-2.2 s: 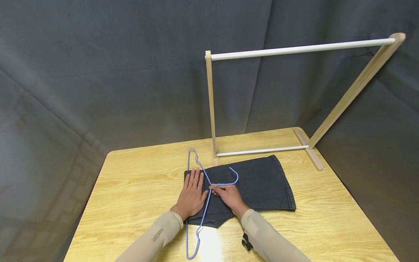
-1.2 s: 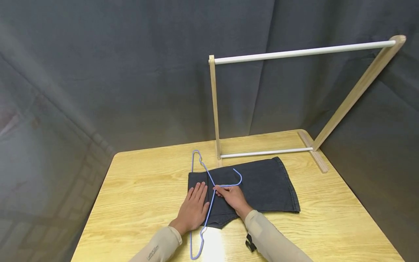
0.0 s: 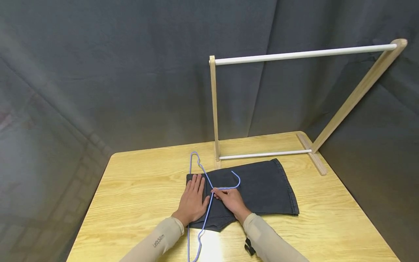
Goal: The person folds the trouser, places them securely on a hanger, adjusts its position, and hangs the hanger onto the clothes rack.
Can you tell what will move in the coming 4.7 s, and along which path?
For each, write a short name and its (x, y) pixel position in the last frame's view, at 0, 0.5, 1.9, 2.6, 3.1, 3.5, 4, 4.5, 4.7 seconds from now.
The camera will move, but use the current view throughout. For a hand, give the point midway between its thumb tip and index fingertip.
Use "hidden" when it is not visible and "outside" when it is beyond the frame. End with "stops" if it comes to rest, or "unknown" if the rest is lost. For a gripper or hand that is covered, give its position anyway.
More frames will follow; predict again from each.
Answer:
blue wire hanger: (213, 189) (213, 189) (210, 188) (180, 187) (165, 199) (165, 198) (171, 199) stops
left hand: (208, 188) (209, 188) (214, 196) (183, 192) (167, 204) (167, 203) (174, 206) stops
right hand: (215, 192) (215, 192) (221, 186) (215, 193) (215, 193) (210, 191) (198, 193) (192, 186) (205, 184)

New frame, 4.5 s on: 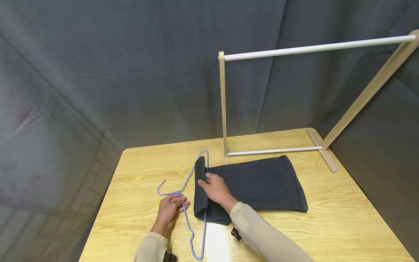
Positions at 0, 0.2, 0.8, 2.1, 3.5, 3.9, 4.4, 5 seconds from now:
blue wire hanger: (182, 194) (182, 193) (185, 194) (198, 193) stops
left hand: (185, 199) (184, 199) (187, 201) (202, 200) stops
right hand: (201, 181) (214, 179) (240, 191) (239, 192) (236, 189) (235, 187) (216, 172) (272, 184)

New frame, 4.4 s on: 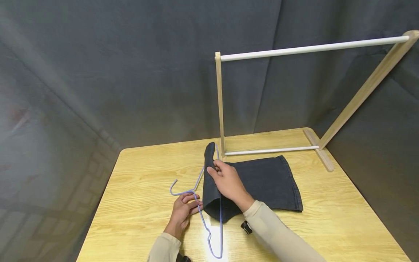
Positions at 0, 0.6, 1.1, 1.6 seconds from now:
blue wire hanger: (194, 193) (194, 192) (192, 192) (186, 182)
dark gray trousers: (252, 185) (254, 184) (254, 185) (243, 187)
left hand: (198, 200) (197, 199) (196, 198) (189, 190)
right hand: (213, 172) (269, 183) (265, 187) (255, 190)

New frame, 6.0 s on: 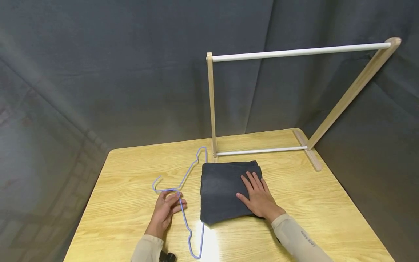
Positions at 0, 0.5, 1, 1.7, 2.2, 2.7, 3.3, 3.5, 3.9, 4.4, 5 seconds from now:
blue wire hanger: (179, 191) (180, 190) (180, 191) (180, 191) (180, 191) (180, 191) (179, 191) (178, 192) (177, 193) (178, 192) (186, 185)
left hand: (177, 195) (168, 193) (156, 193) (224, 192) (220, 206) (183, 205) (181, 194) (181, 195) (179, 198) (180, 196) (187, 186)

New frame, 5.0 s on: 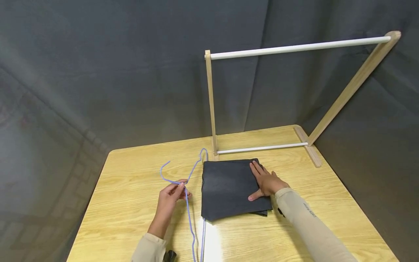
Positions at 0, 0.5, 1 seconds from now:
blue wire hanger: (186, 184) (196, 180) hidden
left hand: (187, 185) (198, 180) unknown
right hand: (253, 183) (235, 181) unknown

